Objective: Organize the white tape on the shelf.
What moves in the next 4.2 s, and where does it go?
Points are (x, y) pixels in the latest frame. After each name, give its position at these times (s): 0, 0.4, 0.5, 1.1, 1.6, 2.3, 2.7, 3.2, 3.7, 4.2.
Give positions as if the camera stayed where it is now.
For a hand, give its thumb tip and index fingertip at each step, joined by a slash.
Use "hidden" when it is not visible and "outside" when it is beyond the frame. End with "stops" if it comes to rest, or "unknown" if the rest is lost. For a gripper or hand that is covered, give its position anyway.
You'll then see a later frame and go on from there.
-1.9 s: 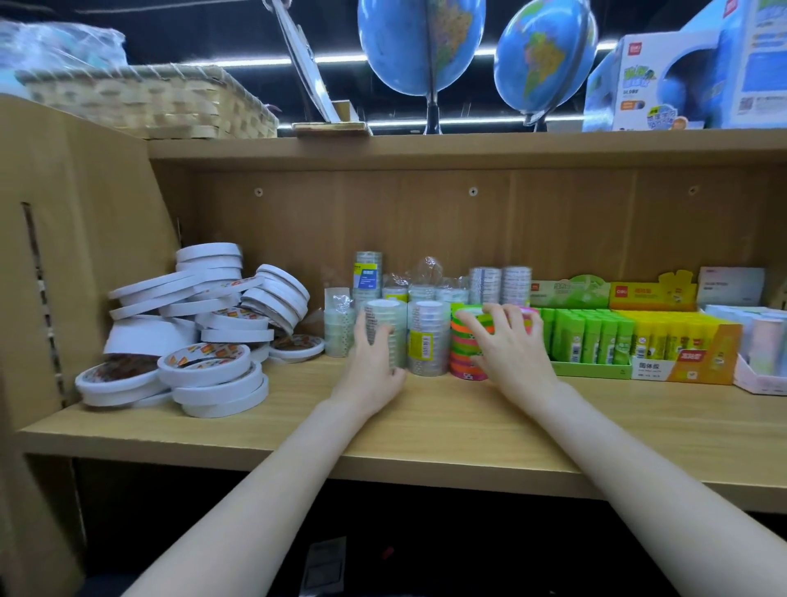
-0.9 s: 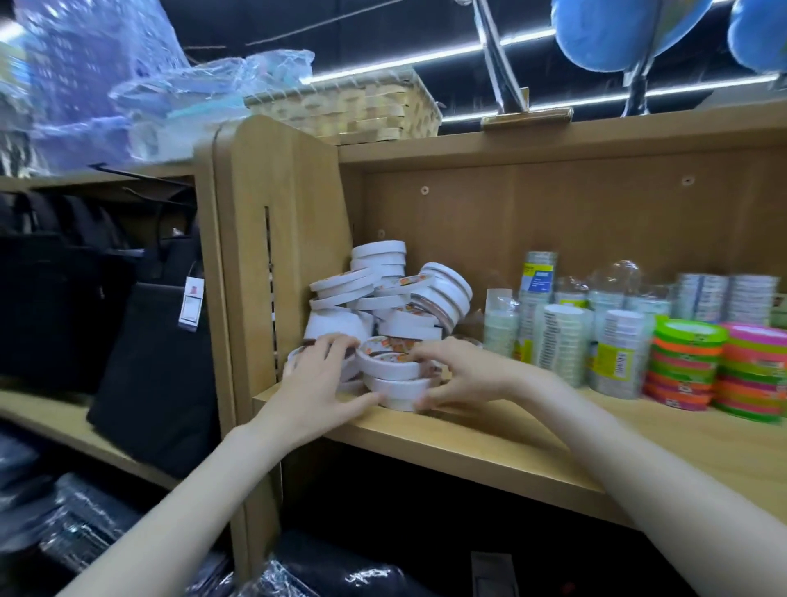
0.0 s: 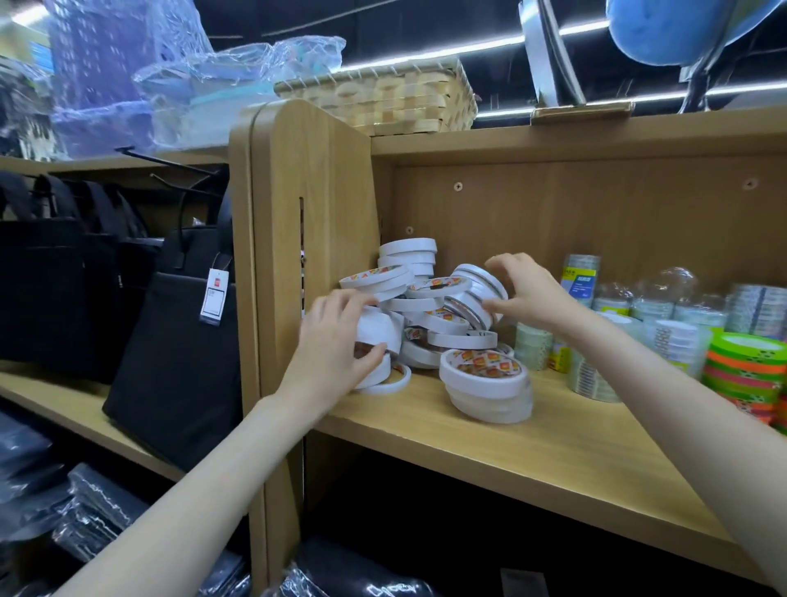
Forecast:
bunch of narrow white tape rolls: (477, 291) (475, 293) (473, 292) (497, 273) (504, 315) (605, 401) (609, 426) stops
white tape roll with orange core: hidden hidden hidden hidden (486, 354) (492, 342) (483, 340) (477, 344) (535, 310) (483, 335)
thin white tape roll: hidden hidden hidden hidden hidden hidden hidden (477, 324) (535, 301) (626, 344)
left hand: (380, 345)/(373, 302) (426, 321)/(428, 284) (428, 305)/(428, 285) (421, 303)/(421, 282) (461, 351)/(462, 306) (469, 360)/(475, 340) (475, 351)/(471, 345) (468, 363)/(467, 336) (518, 334)/(511, 323) (471, 347)/(466, 332)
right hand: (478, 301)/(482, 267) (473, 315)/(470, 303) (471, 322)/(466, 304) (493, 311)/(498, 293) (510, 359)/(508, 337) (612, 411)/(631, 401) (541, 341)/(525, 318) (504, 370)/(497, 352) (581, 312)/(568, 270) (664, 320)/(653, 315)

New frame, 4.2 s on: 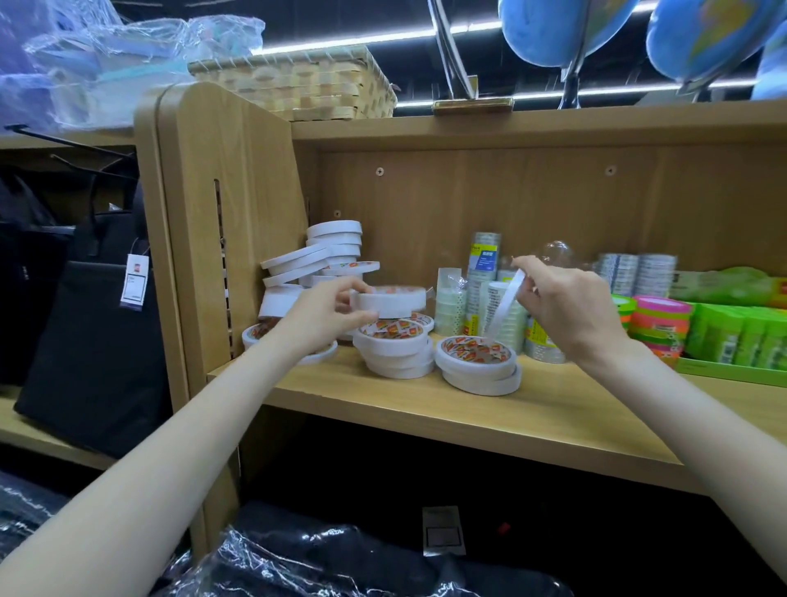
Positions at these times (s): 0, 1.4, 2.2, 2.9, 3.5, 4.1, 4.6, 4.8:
short stack of white tape rolls: (395, 350) (409, 360) (407, 361) (408, 359) (400, 351) (403, 351) stops
white tape roll with orange core: (391, 302) (412, 337) (412, 337) (408, 338) (399, 334) (403, 334) (406, 338) (408, 338)
thin white tape roll: (505, 303) (489, 352) stops
white tape roll with orange core: hidden (428, 317) (429, 323) (418, 321) (402, 323) (407, 320) (408, 325) (412, 323)
white tape roll with green label: hidden hidden (375, 304) (414, 299) (402, 303) (408, 301) stops
left hand: (380, 313)/(376, 300) (399, 366)/(386, 315) (371, 338)/(364, 298) (394, 359)/(387, 315) (384, 350)/(376, 306) (398, 366)/(387, 301) (413, 364)/(386, 303) (414, 363)/(386, 298)
right hand: (531, 281)/(526, 278) (436, 343)/(446, 333) (385, 303)/(377, 297) (423, 338)/(410, 302) (398, 342)/(399, 290) (407, 339)/(400, 299) (415, 345)/(404, 294) (424, 342)/(412, 290)

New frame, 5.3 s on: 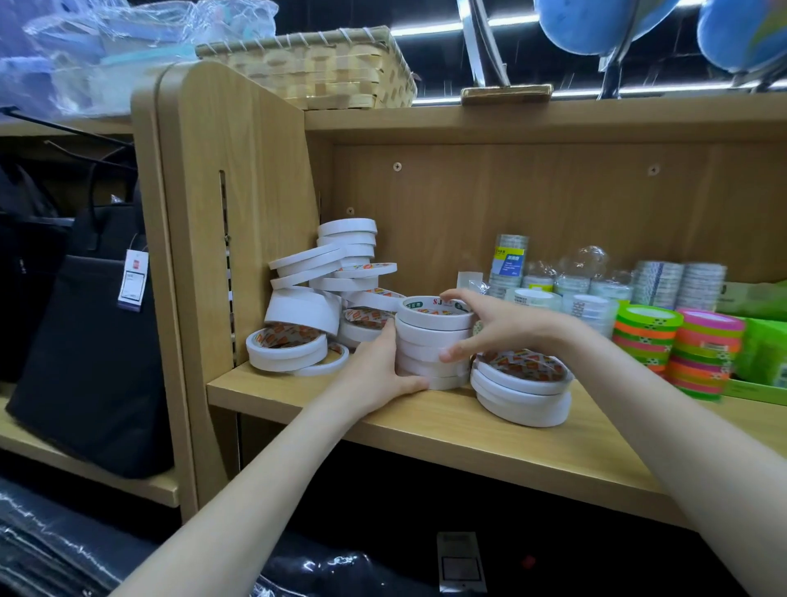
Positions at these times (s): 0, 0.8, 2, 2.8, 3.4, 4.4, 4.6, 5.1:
white tape roll with orange core: (434, 334) (431, 317) stops
thin white tape roll: (366, 268) (363, 269) (463, 270) (541, 365) (528, 376) hidden hidden hidden
pair of narrow white tape rolls: (306, 265) (306, 265) (338, 261) (525, 284) (529, 340) (523, 331) stops
wide white tape roll: (303, 310) (303, 310) (303, 310) (303, 310) (303, 310) (303, 310) (295, 310) (309, 256)
left hand: (430, 379)/(411, 312) (305, 329)/(310, 291) (345, 287)/(336, 267) (513, 325)/(508, 300) (491, 374)/(482, 322) (277, 349)/(278, 342) (277, 353)/(276, 345) (281, 349)/(282, 340)
right hand: (438, 355)/(435, 293) (365, 292)/(362, 253) (464, 283)/(463, 280) (597, 348)/(578, 308) (539, 353)/(535, 293) (319, 316)/(316, 282) (302, 336)/(306, 302) (319, 295)/(325, 259)

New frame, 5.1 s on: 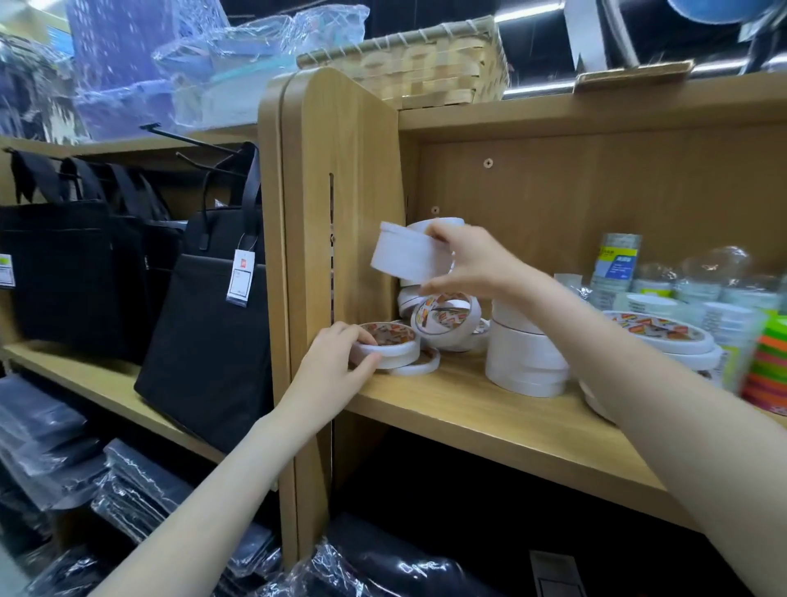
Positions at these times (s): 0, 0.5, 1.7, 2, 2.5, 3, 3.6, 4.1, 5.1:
wide white tape roll: (411, 256) (537, 273) (545, 271) stops
thin white tape roll: (416, 236) (539, 252) (582, 223) (660, 317) (666, 325) stops
thin white tape roll: (386, 336) (386, 336) (386, 336) (386, 336) (386, 336) (409, 304) (428, 356) (439, 371) (551, 417)
white tape roll with orange core: (389, 353) (383, 354) (383, 354) (383, 354) (383, 354) (388, 352) (364, 313) (370, 334) (406, 345)
thin white tape roll: (416, 362) (416, 362) (416, 362) (416, 362) (416, 362) (416, 362) (416, 362) (422, 392) (546, 433)
left hand: (380, 348)/(379, 339) (441, 338)/(447, 318) (506, 346)/(511, 275) (512, 354)/(510, 280) (351, 352)/(350, 310) (373, 362)/(378, 333) (359, 322)/(357, 316) (373, 351)/(369, 346) (407, 362)/(397, 360)
right hand: (419, 295)/(426, 259) (547, 291)/(550, 276) (598, 238)/(586, 241) (667, 333)/(677, 336) (448, 332)/(431, 323) (425, 313)/(417, 316) (430, 386)/(416, 371) (443, 407)/(449, 398) (558, 444)/(540, 417)

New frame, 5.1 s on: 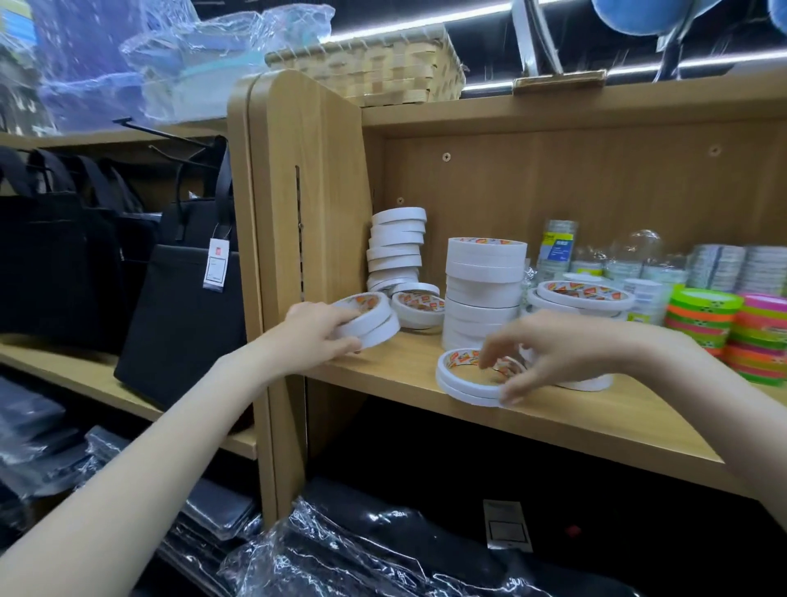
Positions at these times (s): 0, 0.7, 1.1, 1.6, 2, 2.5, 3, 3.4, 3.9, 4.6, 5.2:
white tape roll with orange core: (366, 319) (335, 339) (345, 332) (340, 338) (349, 339) (353, 338) (355, 338) (358, 337) (358, 334) (361, 336) (349, 342)
pair of white tape rolls: (419, 310) (398, 311) (392, 296) (361, 307) (343, 304) (348, 303) (348, 302) (352, 302) (351, 300) (353, 302) (343, 306)
small bunch of white tape rolls: (398, 220) (398, 220) (398, 220) (398, 220) (398, 220) (374, 235) (377, 246) (382, 232) (378, 230) (389, 232) (389, 232)
left hand: (368, 334)/(360, 334) (328, 352)/(341, 333) (324, 337)/(337, 333) (348, 345)/(313, 280) (348, 343)/(330, 272) (352, 324)/(333, 297) (348, 325)/(330, 307) (353, 326)/(335, 297) (351, 324)/(336, 302) (360, 336)/(344, 292) (343, 321)/(341, 292)
right hand: (490, 394)/(478, 375) (393, 308)/(392, 297) (390, 282)/(374, 247) (380, 330)/(382, 318) (354, 323)/(365, 307) (394, 280)/(382, 254) (405, 268)/(398, 249) (416, 234)/(405, 212) (390, 226)/(402, 225) (408, 271)/(390, 261) (387, 316)/(379, 297)

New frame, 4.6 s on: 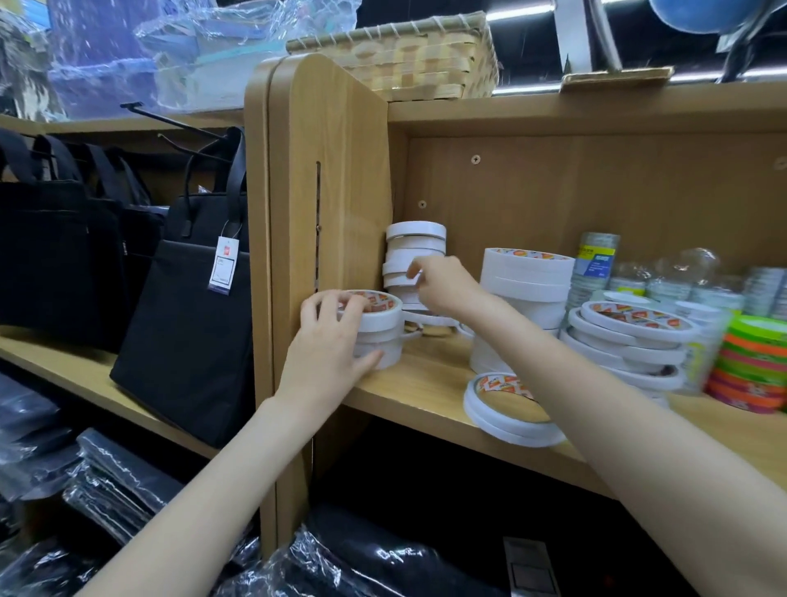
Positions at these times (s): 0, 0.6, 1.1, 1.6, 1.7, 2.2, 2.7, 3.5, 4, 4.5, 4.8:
thin white tape roll: (510, 404) (510, 404) (510, 404) (510, 404) (510, 404) (510, 404) (530, 419) (582, 433) stops
white tape roll with orange core: (379, 352) (367, 360) (372, 354) (382, 344) (380, 345) (383, 351) (383, 351) (394, 344) (378, 344) stops
thin white tape roll: (512, 421) (512, 421) (512, 421) (512, 421) (512, 421) (512, 421) (530, 432) (582, 448) stops
pair of white tape rolls: (373, 314) (362, 319) (368, 314) (378, 307) (375, 309) (376, 312) (376, 312) (387, 308) (378, 304) stops
pair of thin white tape rolls: hidden (415, 315) (398, 277) (434, 253) (442, 259) (541, 387) (521, 385) (576, 400) stops
white tape roll with orange core: hidden hidden hidden (416, 287) (416, 287) (416, 287) (416, 287) (416, 287) (402, 284) (422, 248) (453, 381)
left hand: (378, 351)/(362, 302) (361, 336)/(359, 302) (358, 332)/(359, 291) (357, 328)/(355, 276) (354, 332)/(349, 280) (476, 410)/(476, 362) (496, 404)/(478, 338) (395, 315)/(379, 287) (392, 309)/(373, 316) (381, 321)/(370, 301) (378, 318)/(370, 300)
right hand: (431, 281)/(411, 269) (406, 330)/(397, 307) (419, 260)/(405, 254) (446, 229)/(433, 211) (450, 243)/(438, 222) (542, 414)/(525, 385) (529, 414)/(518, 402) (441, 296)/(424, 260) (412, 306)/(410, 302) (429, 250)/(424, 251) (450, 390)/(450, 386)

